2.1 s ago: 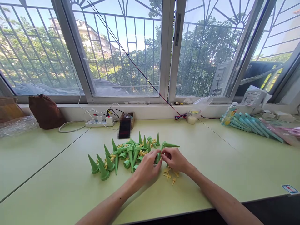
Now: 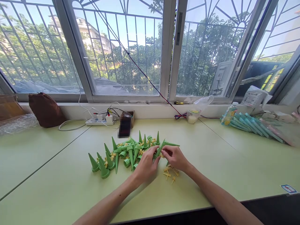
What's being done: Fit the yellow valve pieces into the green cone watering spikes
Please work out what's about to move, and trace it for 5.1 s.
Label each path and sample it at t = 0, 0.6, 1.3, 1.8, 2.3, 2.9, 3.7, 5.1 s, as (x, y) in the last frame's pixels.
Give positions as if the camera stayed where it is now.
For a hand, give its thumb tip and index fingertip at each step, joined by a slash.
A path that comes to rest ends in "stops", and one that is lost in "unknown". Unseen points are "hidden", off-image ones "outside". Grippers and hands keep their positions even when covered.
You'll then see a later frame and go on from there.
green cone watering spike: (158, 151) (158, 149) (154, 146) stops
small yellow valve piece: (162, 154) (161, 152) (160, 148) stops
left hand: (159, 156)/(160, 147) (159, 154)/(160, 146) (156, 149)/(156, 142) (155, 149)/(156, 142) (157, 151)/(158, 143) (157, 151)/(157, 144) stops
right hand: (162, 151)/(163, 157) (162, 150)/(161, 153) (163, 150)/(160, 152) (162, 151)/(161, 155) (161, 150)/(163, 151) (162, 148)/(163, 155) (160, 151)/(162, 150) (162, 149)/(164, 156)

